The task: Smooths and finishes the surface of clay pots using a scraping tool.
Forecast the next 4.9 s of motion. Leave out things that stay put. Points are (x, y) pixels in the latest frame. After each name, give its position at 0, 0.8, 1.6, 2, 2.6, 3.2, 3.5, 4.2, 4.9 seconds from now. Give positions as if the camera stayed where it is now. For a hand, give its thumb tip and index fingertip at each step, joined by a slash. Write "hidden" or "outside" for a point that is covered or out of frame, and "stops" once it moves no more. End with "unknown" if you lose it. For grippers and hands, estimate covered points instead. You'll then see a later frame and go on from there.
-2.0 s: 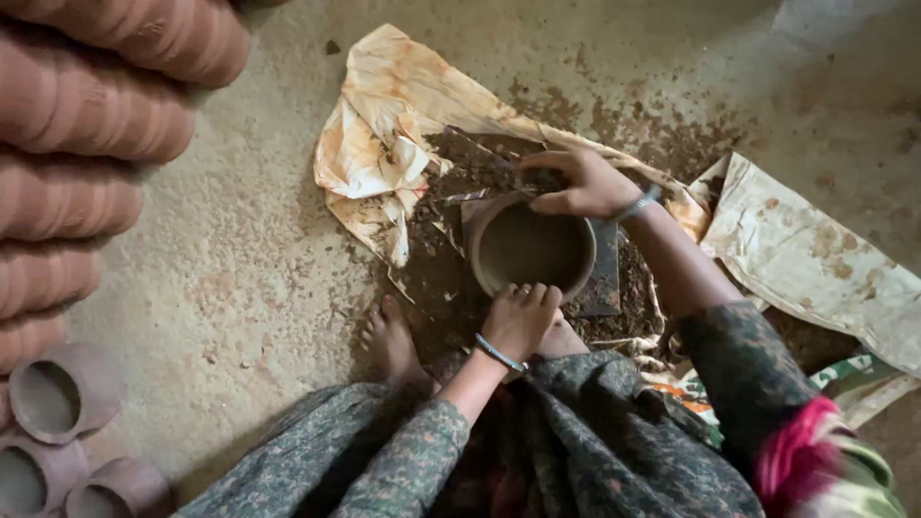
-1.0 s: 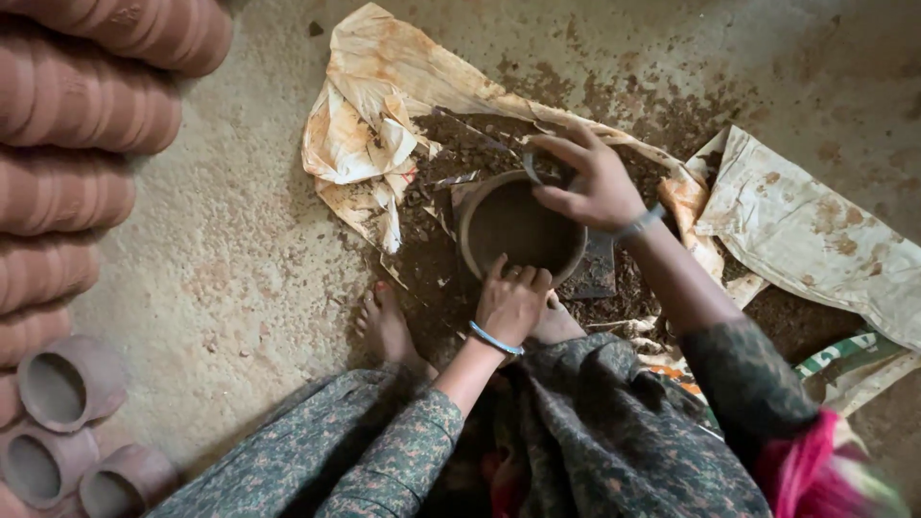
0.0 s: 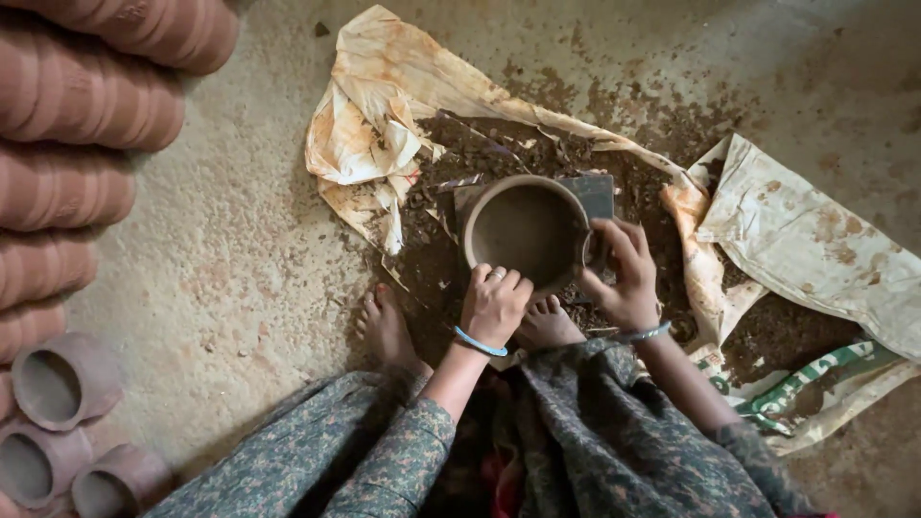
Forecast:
smoothed clay pot: (527, 235) (523, 238) (526, 236) (527, 236) (529, 237) (525, 237) (522, 228) (533, 260) (564, 263)
metal ring scraper: (596, 253) (518, 167) (591, 288) (628, 301) (602, 278) stops
left hand: (524, 291)/(523, 295) (514, 302)/(506, 292) (535, 294)/(535, 295) (605, 304)/(609, 248) (490, 264)/(448, 240) (544, 300)/(494, 247) (474, 268)/(444, 232) (459, 260)/(481, 236) (609, 245)/(606, 208)
right hand: (577, 270)/(594, 223) (518, 197)/(500, 172) (577, 302)/(597, 259) (612, 311)/(637, 274) (573, 303)/(605, 257) (561, 312)/(571, 269) (510, 315)/(518, 280) (625, 246)/(608, 270) (627, 256)/(597, 261)

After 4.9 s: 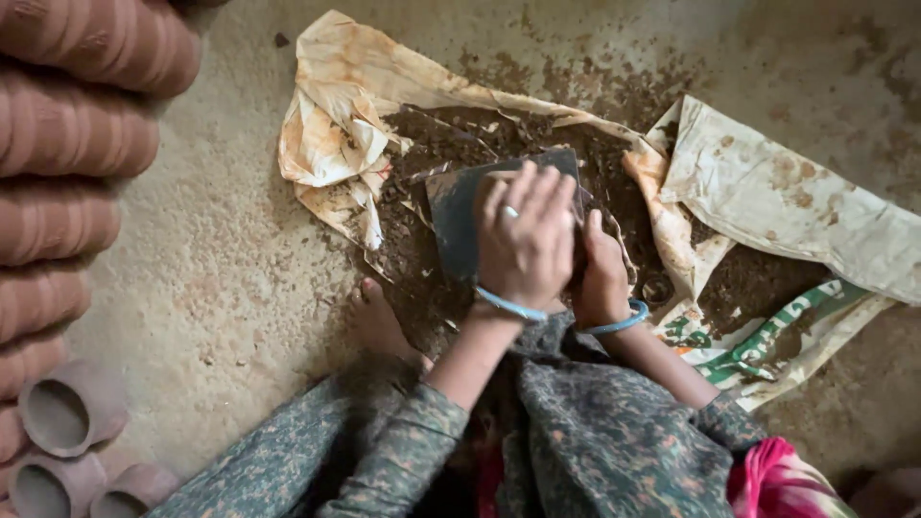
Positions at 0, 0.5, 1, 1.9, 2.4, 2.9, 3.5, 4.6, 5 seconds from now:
smoothed clay pot: (530, 237) (534, 250) (609, 249) hidden hidden hidden hidden hidden hidden
rough-bottomed clay pot: hidden hidden hidden hidden hidden hidden outside (119, 404) (235, 405)
left hand: (565, 213)/(561, 179) (448, 234)/(474, 230) (511, 291)/(510, 281) (268, 159)/(311, 180) unknown
right hand: (591, 224)/(564, 233) (612, 229)/(581, 216) (696, 287)/(686, 260) unknown

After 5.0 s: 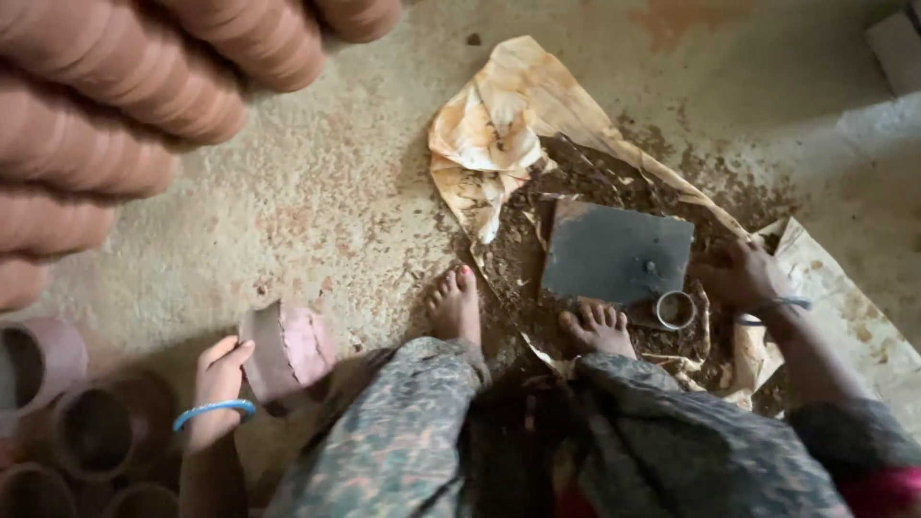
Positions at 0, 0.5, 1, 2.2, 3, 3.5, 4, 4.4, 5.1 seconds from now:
rough-bottomed clay pot: (286, 354) (247, 208) (502, 408) (457, 361) (492, 330) (594, 226) (604, 265) (624, 277) (657, 283)
metal ring scraper: (673, 309) (673, 309) (661, 234) (644, 245) hidden hidden (737, 270) (736, 288) (675, 277)
left hand: (250, 340)/(250, 345) (412, 265)/(398, 265) (492, 393)/(463, 388) (474, 376)/(457, 373) (535, 296)/(501, 306) (605, 260)/(605, 239) (664, 293)/(665, 261) (699, 301)/(697, 293) (649, 291)/(657, 269)
right hand: (575, 359)/(562, 317) (697, 323)/(704, 296) (637, 248)/(669, 213) (619, 269)/(635, 219) (600, 308)/(584, 281) unknown

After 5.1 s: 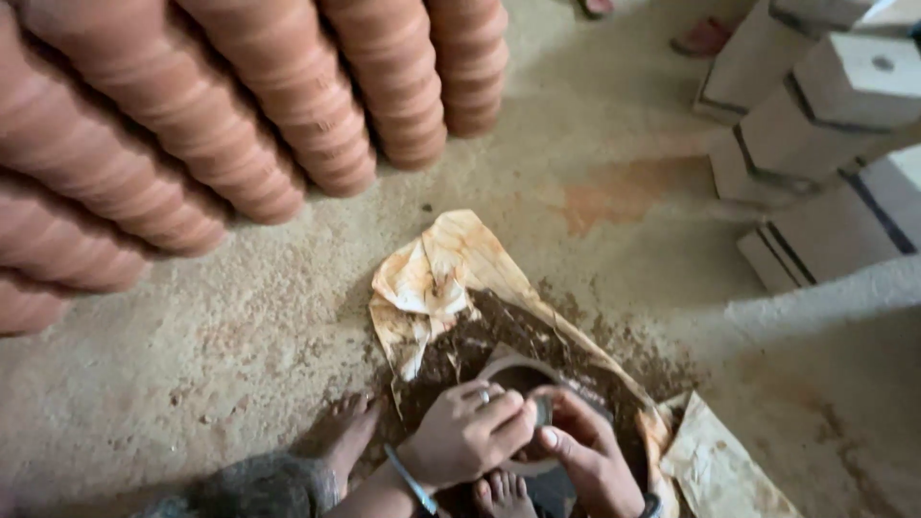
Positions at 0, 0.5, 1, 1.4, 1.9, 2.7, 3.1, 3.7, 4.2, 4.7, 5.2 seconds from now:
rough-bottomed clay pot: (524, 414) (520, 402) (514, 406) (508, 404) (511, 408) (511, 405) (525, 409) (527, 410) (524, 408) (520, 403) (525, 411)
metal ring scraper: (541, 411) (573, 347) (568, 388) (582, 450) (546, 365) (563, 409) (602, 437) (509, 346) (569, 382) (609, 428) (539, 355)
left hand: (518, 422)/(524, 400) (493, 466)/(509, 396) (495, 452)/(492, 453) (526, 460)/(527, 448) (484, 476)/(497, 457) (490, 456)/(491, 453) (535, 473)/(539, 455) (502, 461)/(502, 461) (502, 464)/(500, 458) (532, 477)/(536, 446) (502, 467)/(504, 463)
right hand: (552, 427)/(535, 395) (564, 362)/(572, 333) (559, 412)/(565, 368) (562, 457)/(581, 422) (547, 366)/(533, 344) (557, 422)/(554, 379) (598, 448)/(610, 406) (515, 360)/(500, 341) (566, 400)/(556, 359) (605, 435)/(615, 402) (548, 358)/(528, 343)

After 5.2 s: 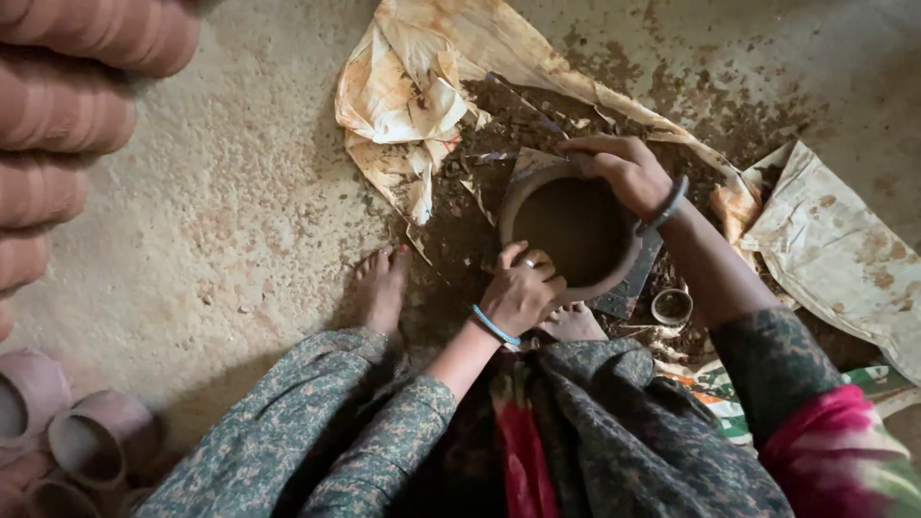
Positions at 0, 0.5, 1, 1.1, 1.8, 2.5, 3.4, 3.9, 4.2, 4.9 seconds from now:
rough-bottomed clay pot: (571, 230) (572, 231) (571, 231) (575, 230) (575, 236) (573, 236) (586, 228) (589, 223) (587, 233) (582, 234)
metal ring scraper: (581, 161) (561, 161) (649, 281) (659, 268) (659, 250) (658, 231) (601, 157) (615, 151) (663, 201) (673, 246)
left hand: (555, 294)/(556, 291) (561, 287)/(550, 287) (573, 282)/(572, 285) (591, 288)/(587, 280) (561, 296)/(555, 290) (561, 291)/(558, 293) (561, 289)/(565, 285) (565, 289)/(562, 285) (568, 293)/(564, 292) (589, 301)/(585, 281)
right hand: (595, 164)/(565, 148) (562, 193)/(529, 164) (633, 293)/(653, 244) (654, 283)/(670, 231) (522, 198)/(502, 189) (641, 256)/(641, 207) (616, 159)/(593, 135) (603, 187)/(571, 151) (662, 230)/(648, 178) (678, 270)/(674, 212)

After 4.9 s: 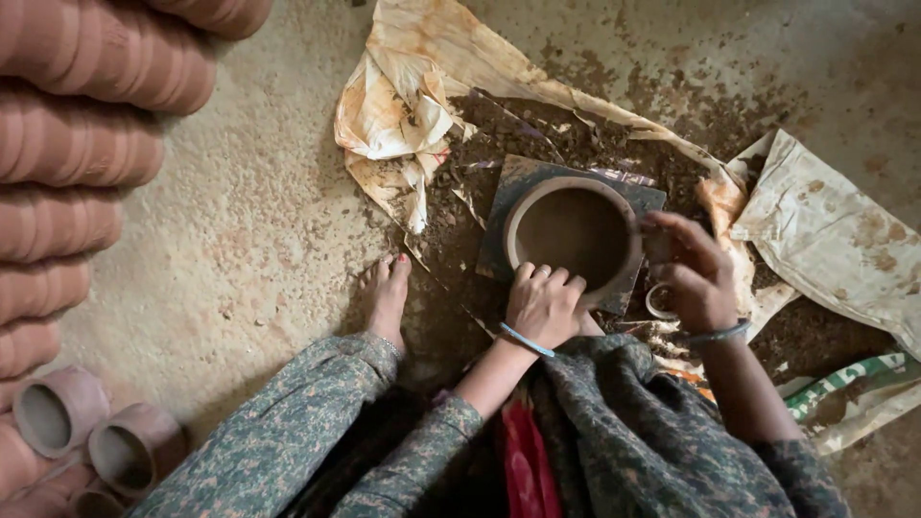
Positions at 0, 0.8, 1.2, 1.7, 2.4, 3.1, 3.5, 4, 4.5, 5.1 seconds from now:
metal ring scraper: (656, 245) (653, 213) (649, 201) (653, 220) (658, 249) (666, 232) (578, 169) (553, 146) (585, 156) (617, 173)
left hand: (583, 303)/(579, 285) (608, 298)/(602, 299) (600, 309)/(590, 288) (577, 307)/(568, 302) (572, 302)/(567, 304) (570, 297)/(573, 267) (555, 298)/(561, 295) stops
right hand: (662, 268)/(656, 211) (653, 242)/(638, 195) (661, 218)/(646, 174) (522, 219)/(500, 205) (649, 273)/(648, 222) (672, 235)/(672, 195) (591, 171)/(564, 161) (554, 174)/(521, 143) (594, 177)/(564, 154) (614, 197)/(593, 161)

